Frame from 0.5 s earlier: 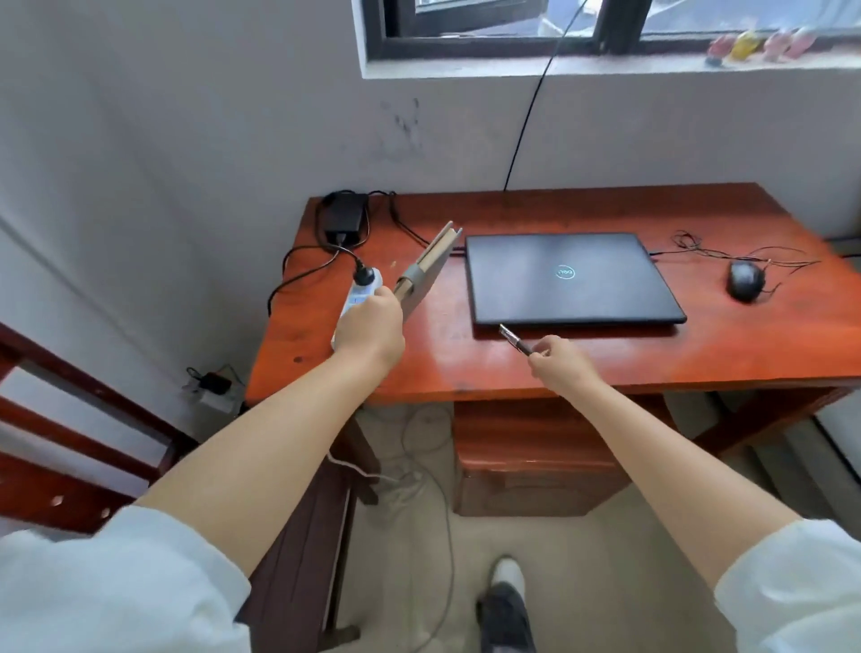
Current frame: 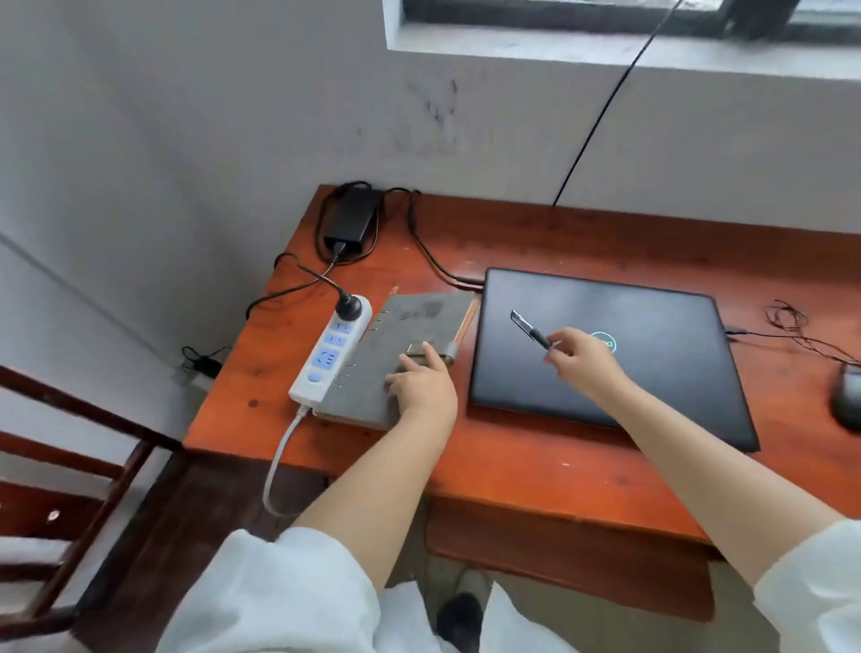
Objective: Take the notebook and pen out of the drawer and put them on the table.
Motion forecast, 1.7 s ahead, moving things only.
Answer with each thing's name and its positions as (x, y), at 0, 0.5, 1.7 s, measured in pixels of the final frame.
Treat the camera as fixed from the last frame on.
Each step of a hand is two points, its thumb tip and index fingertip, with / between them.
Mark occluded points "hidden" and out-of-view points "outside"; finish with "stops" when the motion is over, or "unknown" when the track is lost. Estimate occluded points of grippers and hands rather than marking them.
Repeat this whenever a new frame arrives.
black pen: (533, 333) (496, 363) (468, 348)
left hand: (418, 382)/(413, 340) (409, 358)/(399, 349) (383, 380)/(363, 345)
right hand: (555, 355)/(547, 347) (501, 377)/(507, 376) (455, 378)/(457, 371)

